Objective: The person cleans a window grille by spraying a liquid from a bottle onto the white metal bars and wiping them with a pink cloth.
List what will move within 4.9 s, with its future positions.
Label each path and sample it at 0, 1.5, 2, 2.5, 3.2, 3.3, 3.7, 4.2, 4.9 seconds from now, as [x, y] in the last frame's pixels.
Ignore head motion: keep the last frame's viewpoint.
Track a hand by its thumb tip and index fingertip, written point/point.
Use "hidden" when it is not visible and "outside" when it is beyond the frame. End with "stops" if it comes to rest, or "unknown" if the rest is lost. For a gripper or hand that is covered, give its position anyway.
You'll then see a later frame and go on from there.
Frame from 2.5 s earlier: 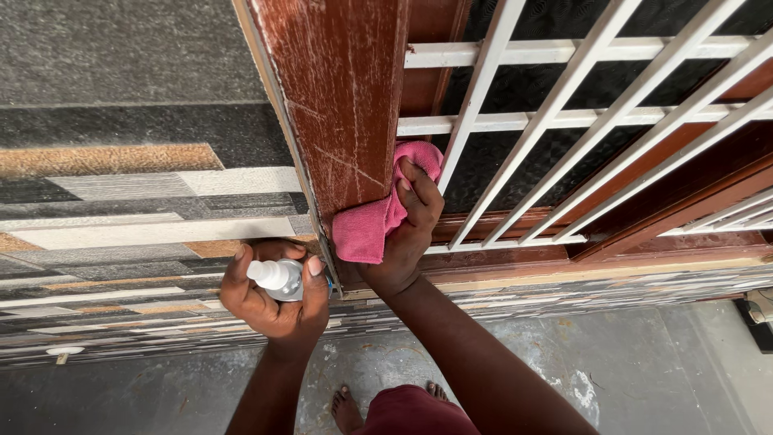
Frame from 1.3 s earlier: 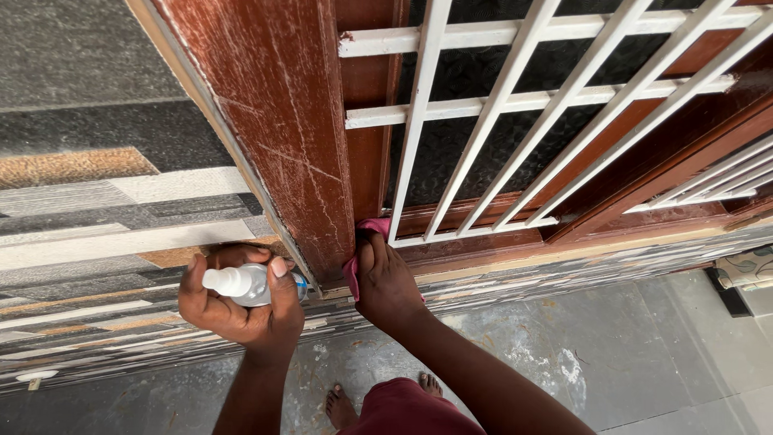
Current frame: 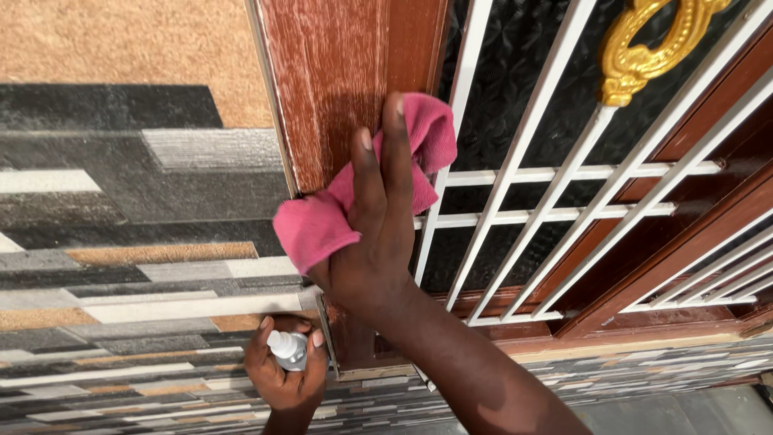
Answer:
pink cloth: [368, 181] [374, 285] [376, 324] [387, 364] [394, 331] [399, 333] [397, 290] [400, 322] [394, 325]
small clear spray bottle: [291, 350] [293, 346] [294, 345] [292, 348] [298, 346] [307, 343] [329, 363] [483, 340] hidden
left hand: [316, 336]/[267, 319] [316, 334]/[267, 318] [316, 333]/[268, 315] [317, 335]/[275, 307] [325, 328]/[282, 300] [331, 334]/[290, 299] [344, 354]/[321, 327] [500, 354]/[485, 315] [536, 315]/[528, 280]
right hand: [280, 217]/[366, 139] [331, 310]/[384, 272] [360, 342]/[383, 313] [392, 362]/[406, 321] [400, 323]/[427, 291] [404, 334]/[425, 295] [404, 299]/[423, 259] [444, 346]/[445, 304] [395, 341]/[407, 302]

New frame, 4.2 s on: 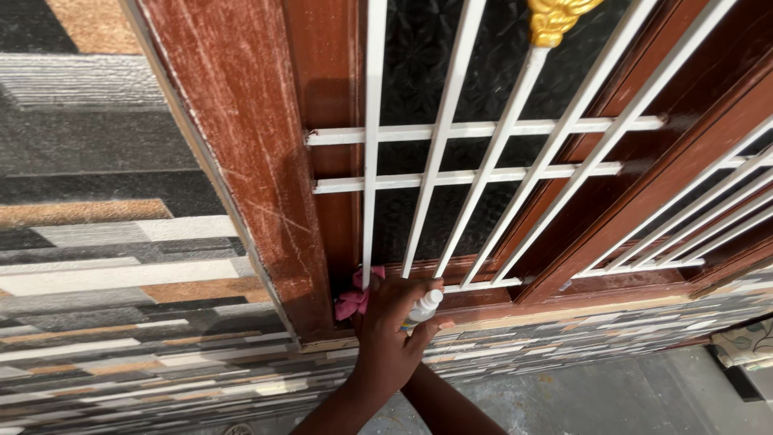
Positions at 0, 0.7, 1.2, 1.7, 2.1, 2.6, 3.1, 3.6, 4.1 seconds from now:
pink cloth: [358, 296] [354, 300] [355, 306] [357, 301] [371, 285] [413, 279] [400, 209] [375, 212] [371, 254]
small clear spray bottle: [423, 308] hidden hidden [462, 247] [453, 244] stops
left hand: [445, 322]/[429, 284] [487, 283]/[478, 249] [478, 278]/[472, 248] [474, 294]/[462, 252] [419, 323]/[393, 297] [370, 294]/[366, 265] [371, 239]/[360, 217] [386, 254]/[353, 215] [367, 270]/[351, 254]
right hand: [403, 318]/[402, 277] [356, 316]/[366, 276] [357, 318]/[366, 279] [357, 315]/[366, 274] [378, 305]/[371, 272] [398, 281]/[435, 230] [390, 232]/[412, 202] [361, 209]/[374, 195] [360, 258]/[374, 240]

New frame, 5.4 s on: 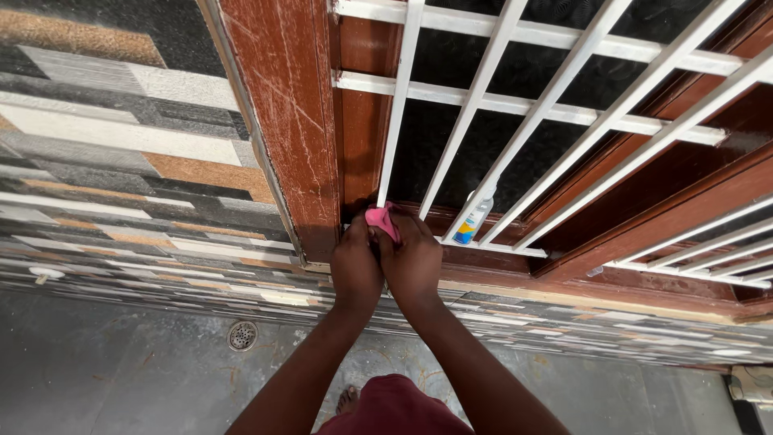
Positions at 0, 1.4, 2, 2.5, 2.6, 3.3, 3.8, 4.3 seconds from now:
pink cloth: [382, 222] [428, 229] [451, 146] [413, 219] [413, 223] [520, 154] [412, 152] [331, 122]
left hand: [380, 230]/[370, 212] [409, 237]/[396, 215] [453, 167]/[436, 114] [417, 224]/[412, 213] [417, 228]/[409, 215] [523, 168]/[514, 135] [444, 160]/[409, 142] [349, 142]/[305, 114]
right hand: [382, 227]/[391, 215] [427, 242]/[459, 211] [455, 158]/[465, 128] [420, 232]/[428, 218] [425, 236]/[428, 220] [513, 164]/[533, 148] [425, 188]/[459, 140] [355, 161]/[357, 112]

